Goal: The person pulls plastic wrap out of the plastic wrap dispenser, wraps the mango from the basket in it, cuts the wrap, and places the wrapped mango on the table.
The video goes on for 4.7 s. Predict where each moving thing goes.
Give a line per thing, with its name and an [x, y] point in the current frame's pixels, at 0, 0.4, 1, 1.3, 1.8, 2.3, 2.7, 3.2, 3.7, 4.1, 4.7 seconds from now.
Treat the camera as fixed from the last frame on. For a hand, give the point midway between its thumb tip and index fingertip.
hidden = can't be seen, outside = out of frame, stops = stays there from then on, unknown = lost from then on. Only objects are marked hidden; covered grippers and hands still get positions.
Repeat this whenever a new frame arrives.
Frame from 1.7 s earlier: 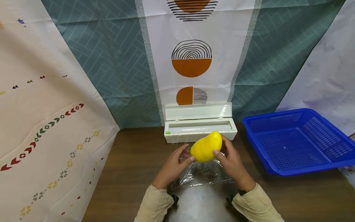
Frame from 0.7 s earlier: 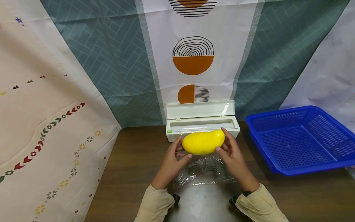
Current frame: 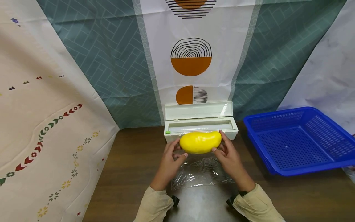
yellow mango: [200, 142] [199, 143] [200, 146] [201, 148] stops
left hand: [182, 146] [182, 147] [186, 150] [187, 151] [188, 154] [189, 156] [189, 155] [188, 155] [185, 153] [180, 154] [175, 163]
right hand: [215, 140] [213, 142] [214, 144] [215, 145] [215, 146] [214, 148] [215, 148] [215, 148] [217, 146] [220, 143] [223, 155]

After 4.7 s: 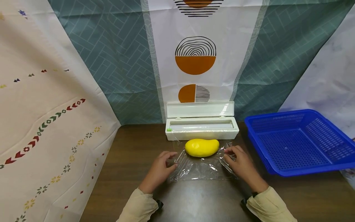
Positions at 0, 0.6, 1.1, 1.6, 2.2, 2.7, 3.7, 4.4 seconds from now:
clear plastic wrap sheet: [203, 165] [203, 165] [203, 164] [203, 164] [203, 163] [203, 161] [203, 154] [203, 151]
left hand: [176, 160] [175, 180] [174, 184] [173, 183] [171, 181] [171, 175] [171, 163] [170, 156]
right hand: [223, 154] [229, 168] [234, 178] [234, 177] [234, 175] [236, 172] [235, 161] [235, 155]

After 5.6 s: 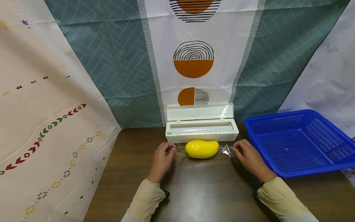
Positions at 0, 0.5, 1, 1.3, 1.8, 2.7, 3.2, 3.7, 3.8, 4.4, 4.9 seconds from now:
left hand: [173, 148] [174, 144] [174, 141] [175, 140] [174, 140] [199, 149] [200, 149] [199, 148] [199, 148] [196, 148] [195, 148]
right hand: [233, 149] [232, 145] [230, 144] [229, 143] [228, 143] [228, 143] [222, 139] [205, 150] stops

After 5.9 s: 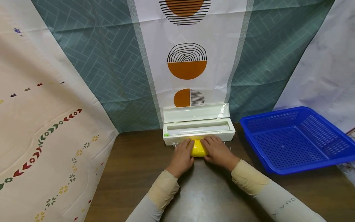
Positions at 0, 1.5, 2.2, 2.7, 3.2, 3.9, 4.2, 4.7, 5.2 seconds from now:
yellow mango: [199, 148] [198, 148] [197, 148] [197, 146] [198, 143] [197, 135] [198, 131] [197, 126] [197, 123]
clear plastic wrap sheet: [199, 146] [199, 142] [197, 139] [198, 139] [198, 137] [198, 133] [198, 131] [198, 127] [198, 127]
left hand: [192, 149] [191, 149] [188, 149] [188, 147] [188, 144] [183, 132] [183, 129] [182, 125] [182, 121]
right hand: [201, 149] [203, 149] [204, 148] [204, 145] [205, 141] [205, 133] [204, 130] [204, 125] [204, 122]

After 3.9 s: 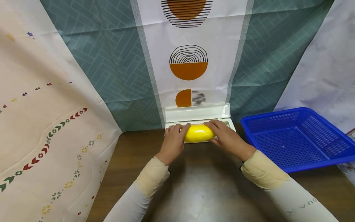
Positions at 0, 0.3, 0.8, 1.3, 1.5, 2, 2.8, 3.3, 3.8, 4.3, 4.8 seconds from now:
yellow mango: [198, 134] [199, 130] [198, 125] [198, 123] [199, 121] [198, 118] [198, 114] [199, 112] [199, 115] [201, 130] [203, 144]
clear plastic wrap sheet: [199, 133] [199, 130] [199, 127] [199, 126] [199, 126] [198, 127] [198, 126] [199, 125] [200, 127] [201, 130] [202, 139]
left hand: [185, 131] [184, 128] [184, 124] [184, 120] [183, 119] [183, 115] [183, 111] [183, 109] [183, 113] [185, 128] [186, 142]
right hand: [205, 132] [204, 129] [204, 125] [205, 122] [205, 121] [204, 118] [206, 113] [207, 112] [208, 115] [210, 129] [212, 142]

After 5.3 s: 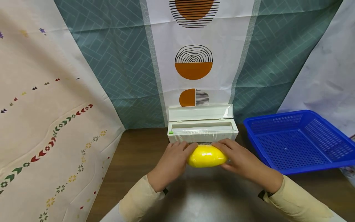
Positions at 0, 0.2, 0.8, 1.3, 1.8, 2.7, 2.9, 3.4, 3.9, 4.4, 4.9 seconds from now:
yellow mango: [206, 156] [206, 160] [206, 168] [205, 170] [205, 169] [206, 168] [207, 168] [208, 166] [207, 164] [205, 161] [205, 159]
clear plastic wrap sheet: [204, 140] [204, 143] [205, 148] [205, 149] [205, 149] [204, 148] [204, 148] [204, 148] [204, 146] stops
left hand: [191, 154] [190, 158] [190, 163] [187, 168] [192, 171] [203, 169] [203, 169] [204, 167] [204, 164] [202, 163] [204, 158]
right hand: [214, 155] [214, 159] [213, 167] [211, 170] [211, 170] [209, 170] [210, 169] [213, 166] [206, 164] [205, 162] [205, 159]

